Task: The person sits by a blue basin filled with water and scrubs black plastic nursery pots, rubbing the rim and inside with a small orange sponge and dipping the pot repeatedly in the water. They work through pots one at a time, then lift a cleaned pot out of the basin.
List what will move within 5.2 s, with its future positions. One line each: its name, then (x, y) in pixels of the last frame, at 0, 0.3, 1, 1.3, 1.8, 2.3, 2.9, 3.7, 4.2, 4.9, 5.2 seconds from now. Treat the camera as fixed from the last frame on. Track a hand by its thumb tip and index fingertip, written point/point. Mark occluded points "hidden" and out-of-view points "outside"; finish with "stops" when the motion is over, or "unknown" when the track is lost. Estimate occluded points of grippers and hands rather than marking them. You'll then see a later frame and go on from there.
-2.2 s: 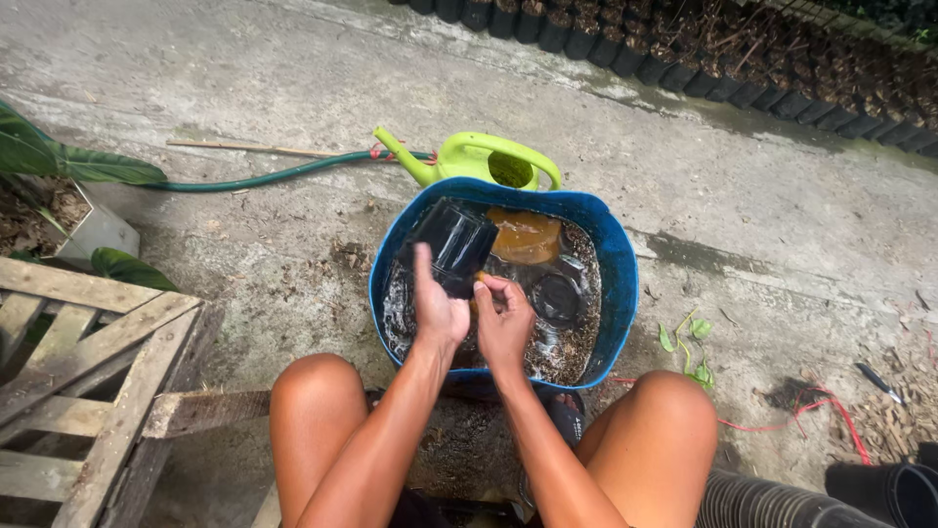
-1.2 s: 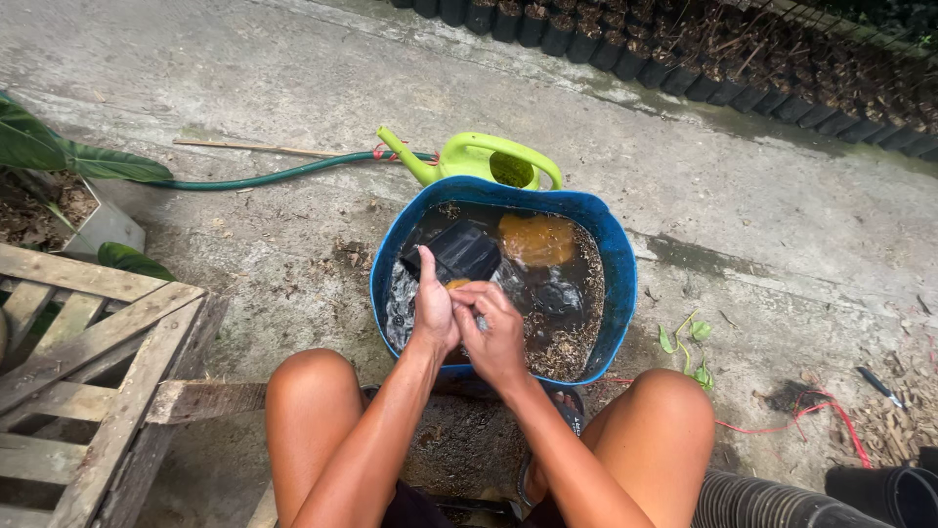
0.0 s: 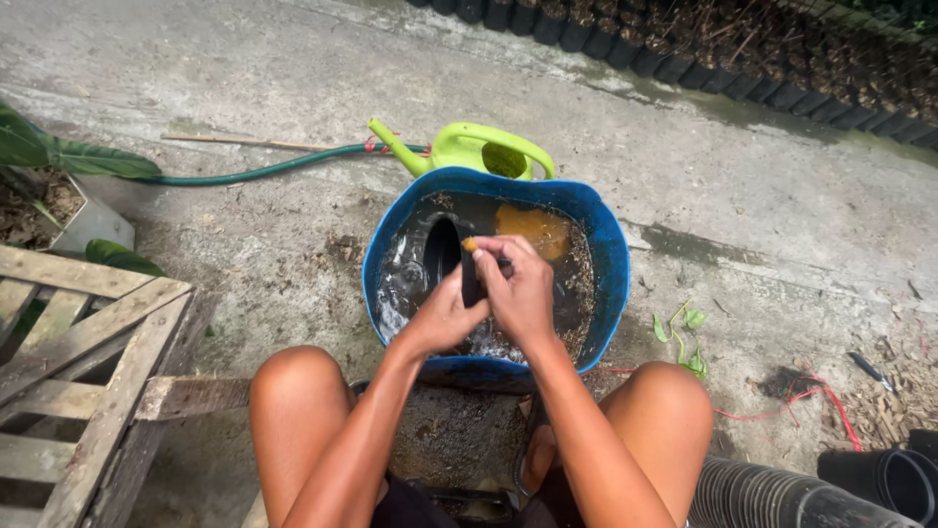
black plastic nursery pot: (460, 258) (448, 252) (448, 258) (443, 252) (446, 257) (432, 254) (412, 244) (442, 240) (437, 242) (433, 247) (442, 255)
small orange sponge: (471, 245) (447, 259) (466, 255) (446, 260) (489, 221) (465, 228) (458, 244) (450, 263) (434, 278) (444, 263) (452, 284)
left hand: (497, 303)/(500, 267) (480, 289)/(483, 280) (482, 295)/(478, 274) (475, 279)/(471, 263) (472, 286)/(467, 266) (455, 282)/(441, 244) (406, 255)/(446, 259) (410, 236)/(444, 232) (412, 249)/(453, 270) (418, 254)/(461, 248) (396, 252)/(436, 235)
right hand: (484, 254)/(480, 241) (461, 267)/(455, 257) (481, 259)/(477, 252) (460, 265)/(456, 256) (488, 230)/(485, 226) (478, 238)/(475, 228) (431, 264)/(429, 252) (452, 281)/(448, 270) (450, 279)/(447, 269) (459, 270)/(451, 256) (460, 298)/(455, 284)

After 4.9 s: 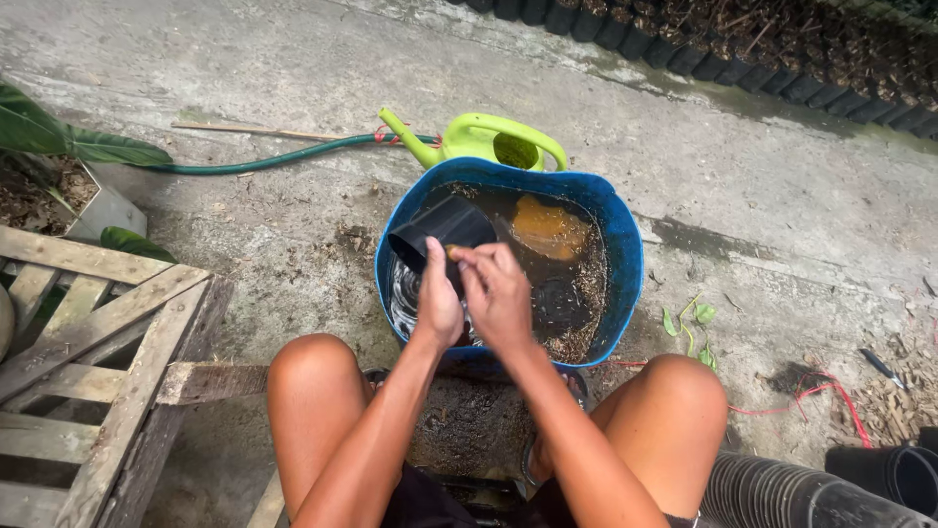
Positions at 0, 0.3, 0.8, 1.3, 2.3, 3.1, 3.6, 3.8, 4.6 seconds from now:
black plastic nursery pot: (443, 238) (452, 246) (442, 247) (436, 239) (452, 241) (417, 245) (458, 258) (462, 250) (448, 259)
small orange sponge: (454, 254) (463, 275) (463, 227) (467, 233) hidden (474, 285) (490, 232) (453, 263) (483, 225)
left hand: (428, 245)/(471, 239) (406, 243)/(447, 226) (441, 259)/(477, 258) (434, 251)/(472, 243) (395, 248)/(432, 221) (367, 245)/(406, 223) (433, 241)/(467, 236) (426, 240)/(490, 248) (440, 255)/(469, 244)
right hand: (470, 261)/(462, 246) (470, 289)/(465, 275) (478, 235)/(470, 228) (471, 248)/(468, 238) (494, 245)/(492, 237) (465, 274)/(460, 274) (501, 239)/(496, 222) (463, 275)/(454, 254) (495, 233)/(493, 220)

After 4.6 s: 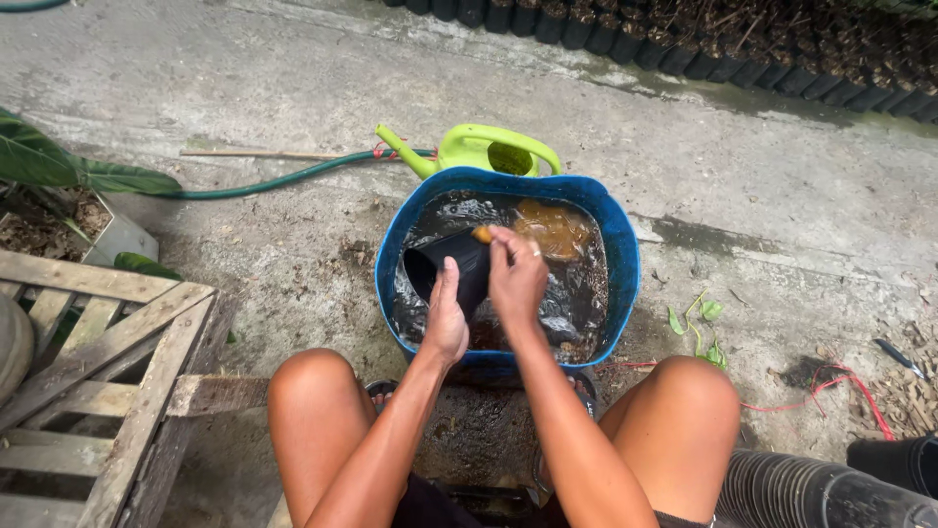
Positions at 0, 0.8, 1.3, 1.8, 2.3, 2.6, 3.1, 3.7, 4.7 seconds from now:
black plastic nursery pot: (450, 270) (463, 270) (456, 274) (456, 267) (448, 261) (418, 251) (432, 257) (448, 248) (432, 254)
small orange sponge: (482, 235) (497, 237) (471, 245) (471, 263) (459, 274) (478, 266) (496, 233) (444, 275) (447, 284)
left hand: (441, 266)/(470, 254) (484, 303)/(485, 268) (488, 307)/(493, 283) (484, 301)/(489, 274) (468, 282)/(470, 261) (390, 254)/(405, 236) (431, 255)/(438, 239) (427, 262)/(473, 268) (391, 265)/(447, 242)
right hand: (494, 242)/(491, 229) (497, 250)/(495, 238) (483, 255)/(478, 244) (481, 275)/(476, 263) (474, 287)/(467, 278) (483, 259)/(474, 251) (502, 233)/(495, 219) (455, 284)/(453, 273) (449, 299)/(443, 287)

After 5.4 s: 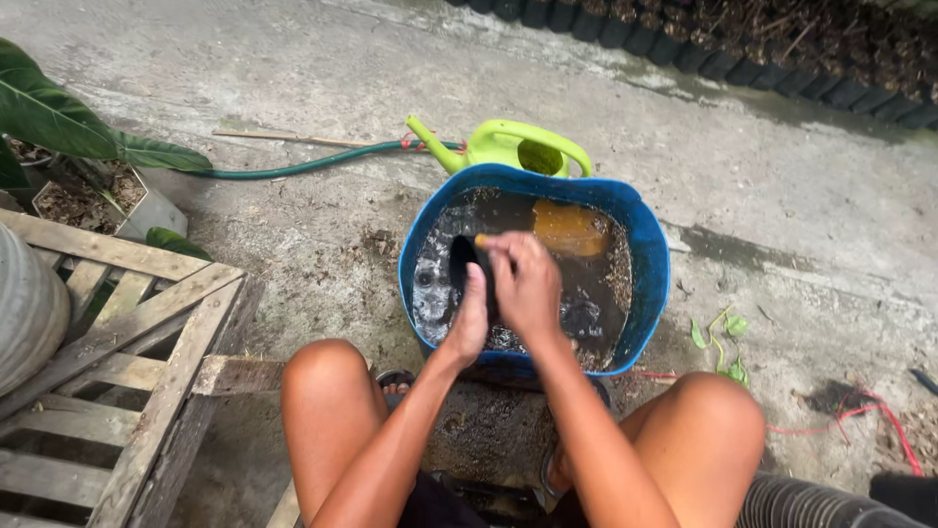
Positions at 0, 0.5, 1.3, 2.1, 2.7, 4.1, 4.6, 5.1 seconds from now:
black plastic nursery pot: (478, 267) (481, 245) (460, 244) (455, 255) (443, 248) (446, 239) (443, 243) (461, 242)
small orange sponge: (482, 242) (476, 259) (469, 253) (489, 233) (451, 244) (514, 222) (514, 284) (491, 258)
left hand: (466, 271)/(514, 262) (436, 260)/(473, 242) (462, 267)/(467, 252) (448, 259)/(477, 247) (436, 255)/(479, 248) (450, 264)/(472, 264) (441, 243)/(455, 229) (446, 246)/(473, 244)
right hand: (494, 254)/(486, 245) (487, 274)/(482, 264) (477, 263)/(477, 244) (493, 247)/(492, 235) (467, 255)/(462, 245) (522, 230)/(524, 218) (510, 274)/(506, 262) (495, 261)/(496, 253)

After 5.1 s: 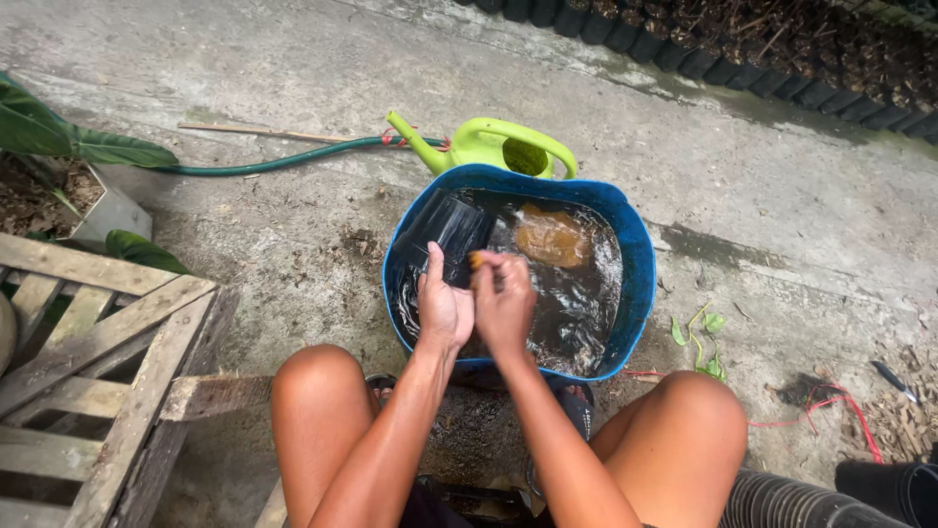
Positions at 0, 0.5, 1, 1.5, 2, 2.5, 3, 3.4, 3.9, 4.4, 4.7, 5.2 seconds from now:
black plastic nursery pot: (446, 243) (442, 242) (447, 245) (465, 248) (470, 250) (456, 259) (453, 266) (446, 259) (431, 249) (447, 250) (453, 251) (469, 254)
small orange sponge: (476, 260) (474, 255) (471, 253) (468, 252) (464, 263) (468, 258) (473, 237) (462, 284) (486, 263) (522, 229) (475, 220) (483, 260)
left hand: (430, 247)/(457, 245) (414, 253)/(449, 236) (452, 256)/(448, 237) (494, 277)/(482, 233) (480, 277)/(457, 230) (477, 291)/(462, 235) (476, 303)/(469, 240) (463, 294)/(434, 238) (427, 258)/(413, 228) (459, 258)/(439, 223) (481, 281)/(464, 235) (469, 266)/(451, 224)
right hand: (481, 263)/(481, 255) (484, 259)/(484, 253) (510, 260)/(505, 252) (482, 256)/(477, 244) (472, 279)/(471, 270) (477, 274)/(474, 265) (484, 246)/(480, 241) (467, 295)/(464, 288) (496, 257)/(485, 249) (530, 228)/(522, 212) (480, 228)/(480, 219) (496, 265)/(491, 257)

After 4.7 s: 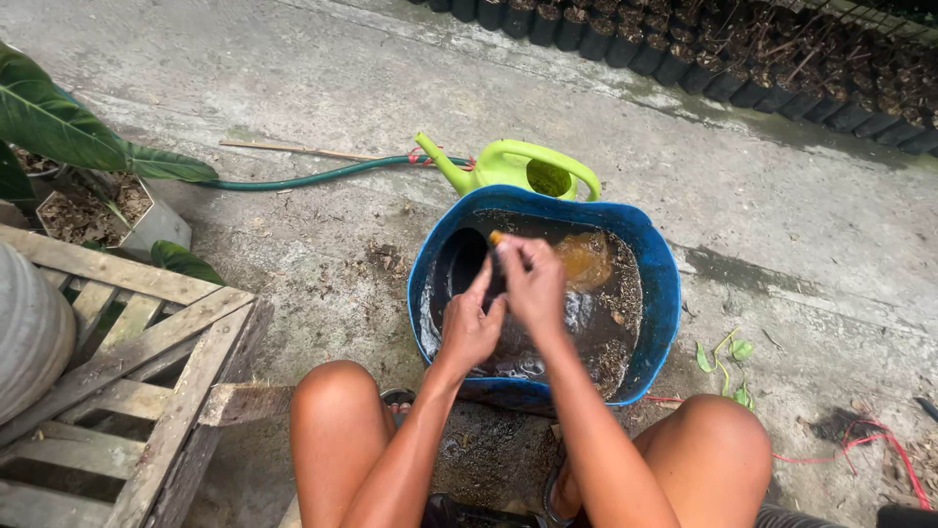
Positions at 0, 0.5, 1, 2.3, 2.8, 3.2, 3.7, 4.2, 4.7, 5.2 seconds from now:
black plastic nursery pot: (475, 267) (490, 271) (490, 285) (450, 281) (498, 298) (503, 305) (496, 313) (488, 308) stops
small orange sponge: (497, 238) (505, 277) (541, 272) (491, 289) (499, 267) (505, 272) (502, 282) (489, 280) (511, 284) (508, 280)
left hand: (502, 298)/(486, 251) (490, 282)/(473, 241) (445, 265)/(442, 241) (483, 320)/(423, 241) (517, 329)/(488, 260) (526, 336)/(493, 266) (513, 342)/(490, 275) (512, 334)/(484, 265) stops
right hand: (502, 246)/(503, 237) (517, 282)/(512, 274) (551, 267)/(541, 259) (495, 279)/(489, 277) (504, 275)/(506, 269) (510, 287)/(510, 268) (504, 281)/(506, 277) (499, 291)/(498, 278) (516, 289)/(515, 279) (511, 289)/(508, 280)

